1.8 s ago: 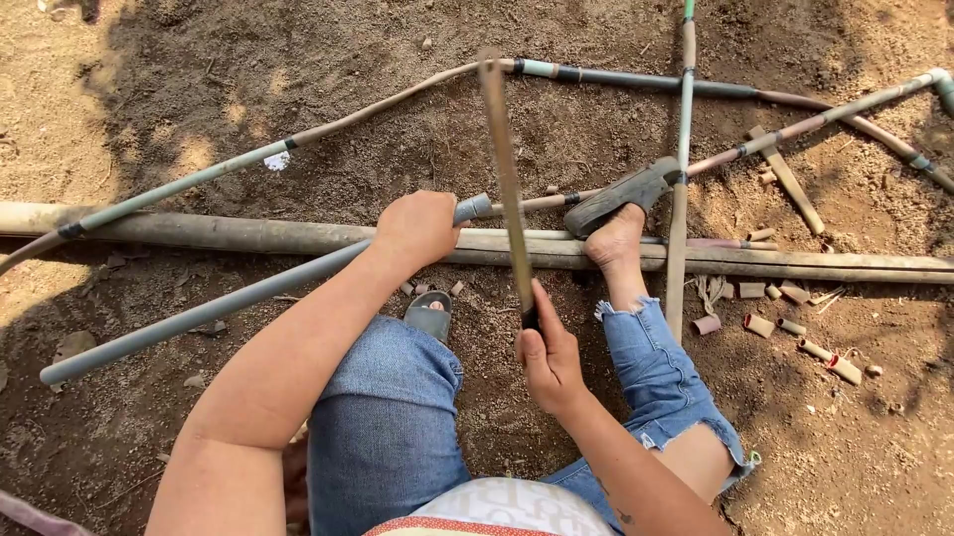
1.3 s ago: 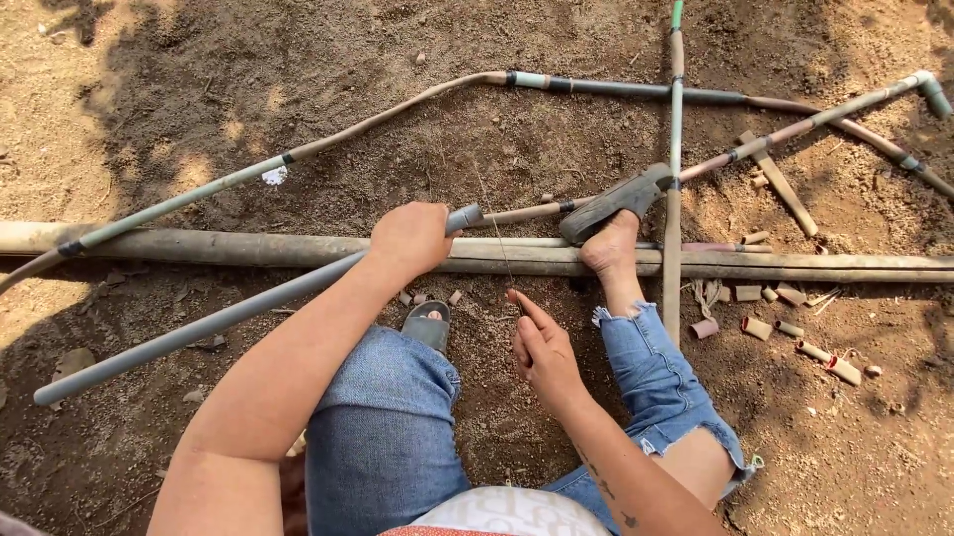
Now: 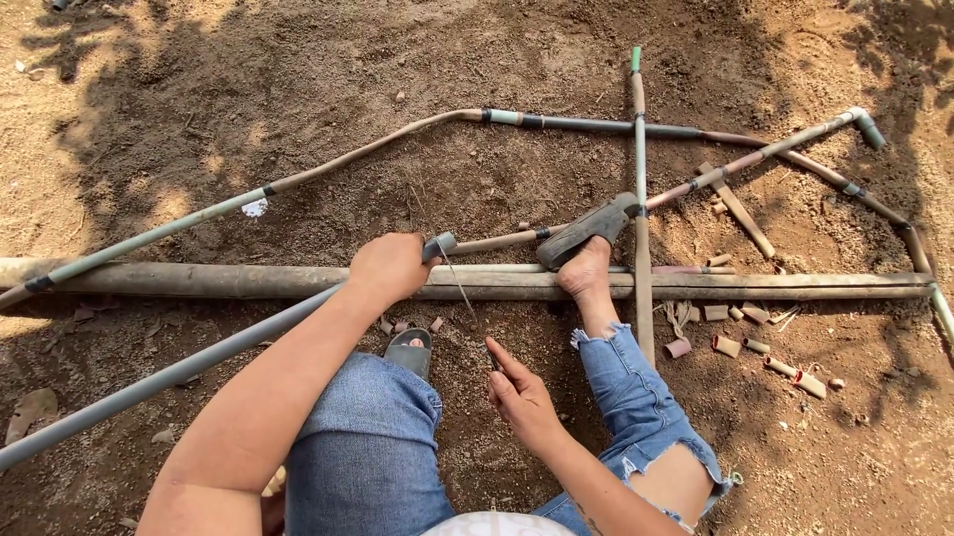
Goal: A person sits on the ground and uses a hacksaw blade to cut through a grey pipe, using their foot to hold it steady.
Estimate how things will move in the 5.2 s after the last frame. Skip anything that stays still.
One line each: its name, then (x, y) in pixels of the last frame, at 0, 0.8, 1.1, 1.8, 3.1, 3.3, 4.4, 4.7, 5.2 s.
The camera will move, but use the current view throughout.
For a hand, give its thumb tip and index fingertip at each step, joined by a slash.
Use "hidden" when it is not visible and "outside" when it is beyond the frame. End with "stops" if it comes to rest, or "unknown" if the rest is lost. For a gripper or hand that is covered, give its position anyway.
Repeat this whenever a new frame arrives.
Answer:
grey plastic pipe: (221, 351) (210, 343) (220, 360) (216, 332) (240, 350) (233, 339) (244, 344) (230, 345) (220, 347)
hacksaw blade: (458, 283) (445, 253) (453, 288) (445, 246) (447, 292) (457, 275) (441, 256) (454, 269) (454, 275)
right hand: (493, 378)/(490, 340) (480, 329)/(472, 298) (489, 374)/(481, 341) (482, 324)/(472, 293) (486, 370)/(480, 336) (491, 359)/(486, 328) (484, 331)/(478, 301) (494, 355)/(486, 324) (493, 356)/(485, 325)

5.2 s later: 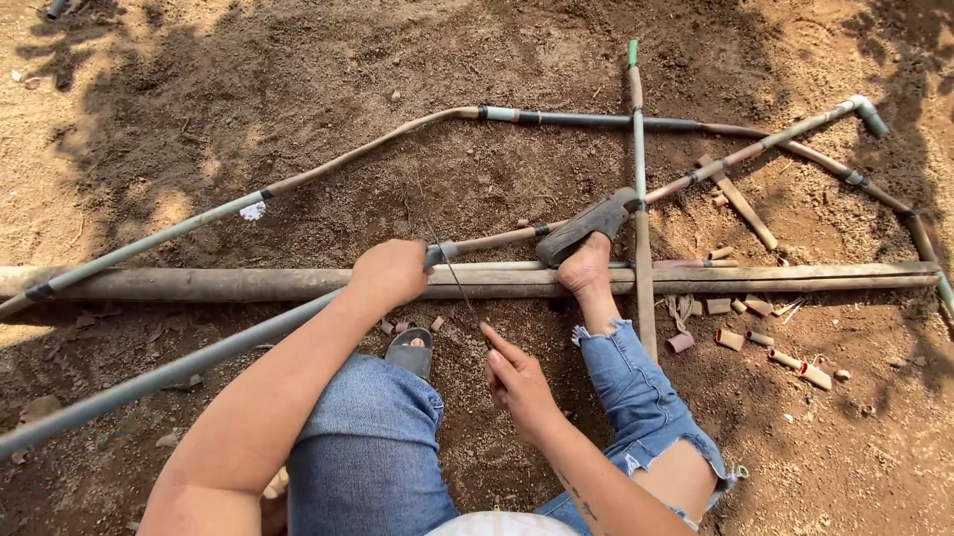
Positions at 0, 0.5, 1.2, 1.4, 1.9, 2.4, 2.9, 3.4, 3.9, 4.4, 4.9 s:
hacksaw blade: (453, 274) (455, 279) (447, 263) (457, 291) (458, 296) (458, 291) (458, 285) (454, 276) (451, 265) (454, 270) (446, 254)
left hand: (420, 272)/(415, 270) (432, 282)/(419, 280) (434, 277)/(416, 278) (431, 268)/(411, 272) (430, 272)/(410, 276) (433, 275)/(416, 280) (437, 268)/(418, 278) (440, 270)/(416, 281) (438, 277)/(419, 285) (441, 280)/(422, 280) (435, 287)/(421, 282)
right hand: (493, 354)/(484, 324) (494, 357)/(477, 343) (478, 334)/(461, 322) (489, 374)/(472, 358) (491, 380)/(473, 361) (490, 375)/(473, 356) (491, 370)/(474, 352) (488, 360)/(472, 341) (484, 342)/(467, 324) (480, 337)/(464, 321) (477, 322)/(462, 309)

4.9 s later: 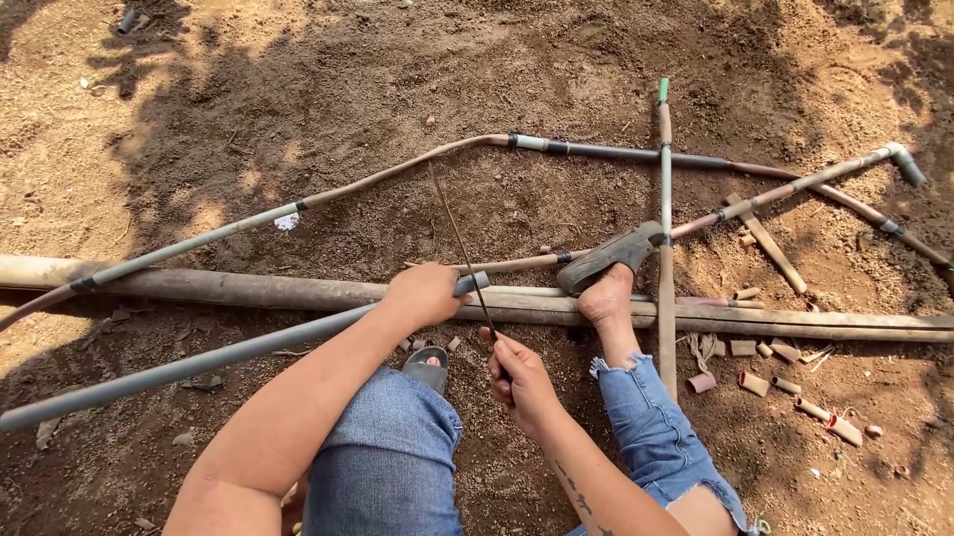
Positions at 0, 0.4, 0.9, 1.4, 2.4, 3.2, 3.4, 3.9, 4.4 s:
hacksaw blade: (471, 272) (480, 299) (479, 301) (479, 300) (480, 296) (480, 286) (490, 310) (490, 318) (488, 320)
right hand: (499, 341)/(484, 327) (506, 379)/(490, 361) (506, 378)/(491, 361) (508, 381)/(492, 364) (512, 377)/(493, 362) (508, 364)/(490, 348) (516, 396)/(501, 376) (519, 399)/(500, 383) (513, 405)/(497, 387)

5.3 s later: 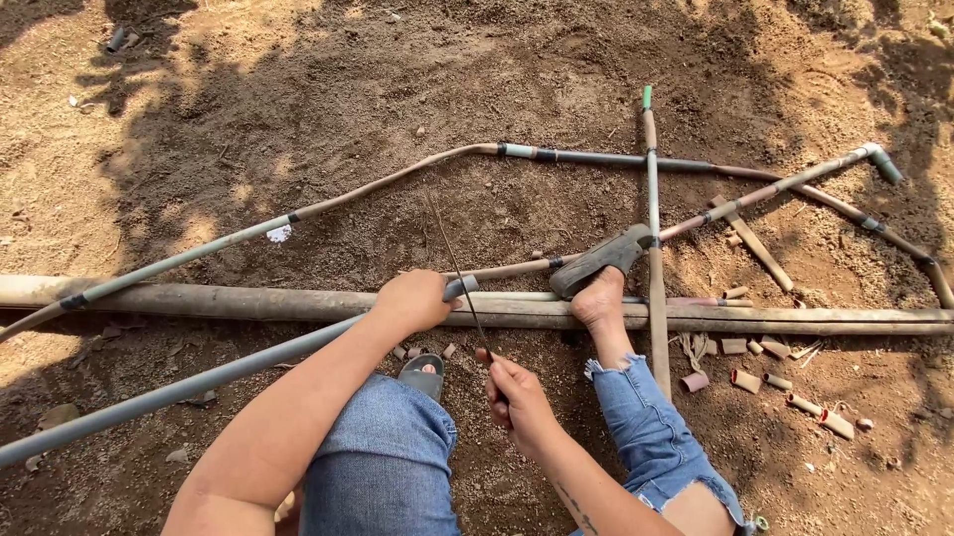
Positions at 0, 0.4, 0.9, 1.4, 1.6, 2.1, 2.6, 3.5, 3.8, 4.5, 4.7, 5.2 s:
grey plastic pipe: (232, 369) (234, 355) (235, 353) (238, 349) (248, 361) (253, 365) (252, 367) (236, 365) (247, 375) (231, 364) (238, 372) (250, 367)
hacksaw blade: (467, 293) (467, 282) (470, 286) (480, 300) (473, 292) (474, 294) (472, 298) (468, 294) (475, 322) (469, 298) stops
right hand: (493, 367)/(476, 352) (492, 354)/(476, 341) (494, 358)/(478, 347) (504, 373)/(487, 357) (500, 365)/(481, 351) (503, 368)/(484, 354) (496, 369)/(478, 354) (496, 369)/(477, 356) (503, 405)/(485, 387) (498, 369)/(479, 358) stops

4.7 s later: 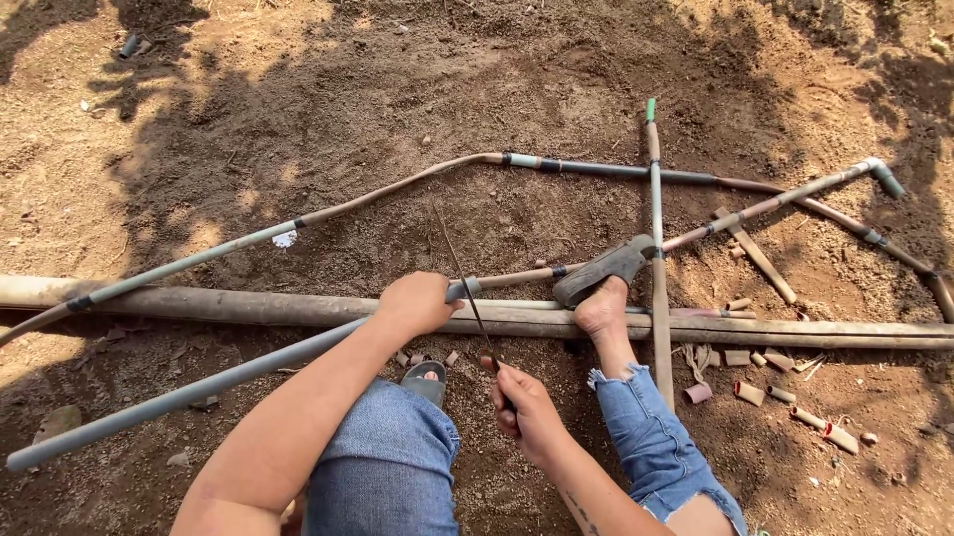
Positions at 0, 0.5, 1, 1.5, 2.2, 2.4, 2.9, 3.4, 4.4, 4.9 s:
hacksaw blade: (471, 299) (475, 297) (476, 293) (476, 290) (486, 322) (483, 314) (484, 329) (484, 328) (485, 333) (487, 338)
right hand: (501, 372)/(482, 360) (504, 369)/(483, 358) (503, 367)/(484, 356) (503, 362)/(484, 351) (511, 404)/(495, 386) (511, 396)/(493, 381) (511, 410)/(493, 392) (513, 409)/(495, 393) (513, 414)/(496, 398) (514, 420)/(496, 403)

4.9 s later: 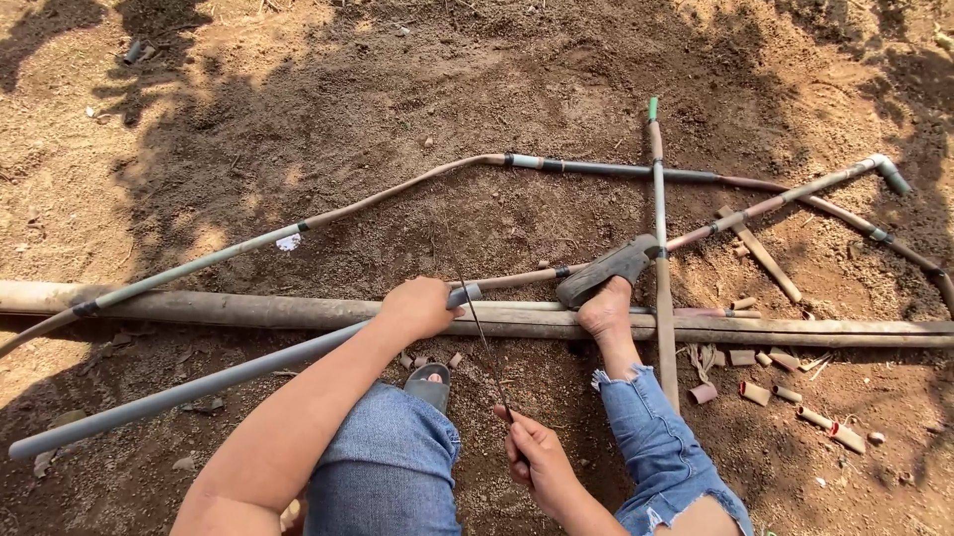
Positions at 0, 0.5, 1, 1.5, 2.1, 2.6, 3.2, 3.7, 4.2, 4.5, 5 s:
hacksaw blade: (486, 344) (484, 339) (482, 329) (479, 328) (481, 347) (481, 345) (481, 346) (482, 344) (485, 344) (478, 314) (476, 309)
right hand: (513, 426)/(495, 409) (510, 422)/(493, 404) (508, 409)/(491, 394) (504, 407)/(486, 394) (504, 428)/(487, 414) (505, 423)/(487, 413) (507, 425)/(489, 413) (509, 428)/(490, 415) (511, 429)/(493, 414) (503, 386)/(485, 375) (500, 382)/(481, 372)

